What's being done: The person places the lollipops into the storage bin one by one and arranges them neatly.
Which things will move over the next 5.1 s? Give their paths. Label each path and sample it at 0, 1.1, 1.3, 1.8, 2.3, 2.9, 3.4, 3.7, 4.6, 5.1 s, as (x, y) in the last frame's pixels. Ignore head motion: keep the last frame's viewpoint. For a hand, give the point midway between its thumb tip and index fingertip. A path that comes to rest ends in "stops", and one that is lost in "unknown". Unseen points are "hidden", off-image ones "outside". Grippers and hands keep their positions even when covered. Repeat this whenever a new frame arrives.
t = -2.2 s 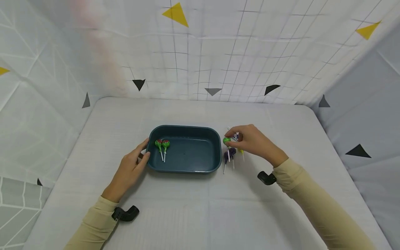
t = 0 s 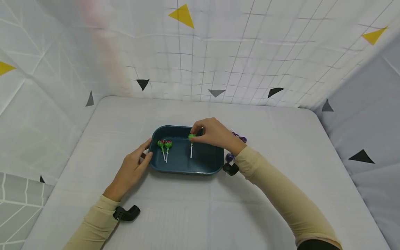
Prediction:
green lollipop: (191, 138) (180, 137) (178, 138) (175, 141) (176, 144) stops
right hand: (194, 138) (182, 136) (181, 138) (178, 141) (178, 143) stops

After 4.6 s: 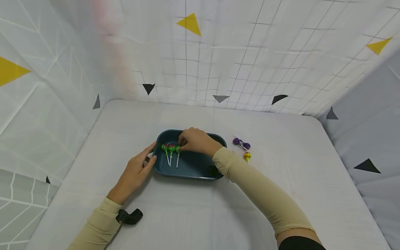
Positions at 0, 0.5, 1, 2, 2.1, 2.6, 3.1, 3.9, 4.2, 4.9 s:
right hand: (182, 149) (183, 149) (185, 148) (206, 143) (209, 143) (230, 146) (238, 158) (235, 165) stops

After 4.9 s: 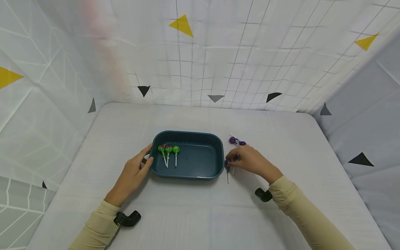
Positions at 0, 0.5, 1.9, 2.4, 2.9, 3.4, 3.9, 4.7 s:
purple lollipop: (227, 165) (230, 158) (223, 146) (214, 145) (207, 146) (199, 146) (192, 146) (184, 146)
right hand: (231, 164) (234, 159) (226, 148) (217, 147) (210, 148) (202, 148) (195, 148) (188, 147)

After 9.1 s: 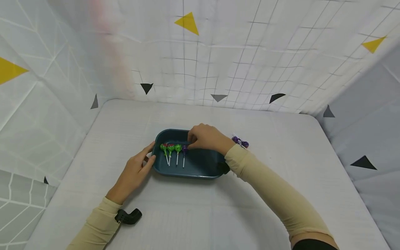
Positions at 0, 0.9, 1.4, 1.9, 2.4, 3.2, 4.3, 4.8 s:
right hand: (193, 146) (210, 145) (222, 144) (234, 149) (241, 155) (241, 159) (239, 159) (238, 156)

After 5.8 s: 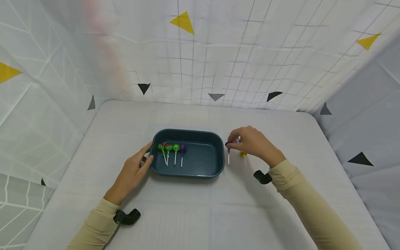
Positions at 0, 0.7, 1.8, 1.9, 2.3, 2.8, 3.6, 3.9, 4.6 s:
purple lollipop: (228, 146) (221, 145) (203, 147) (202, 147) (198, 148) (194, 147) (191, 147) stops
right hand: (232, 147) (222, 146) (207, 147) (206, 148) (202, 148) (197, 148) (193, 147) stops

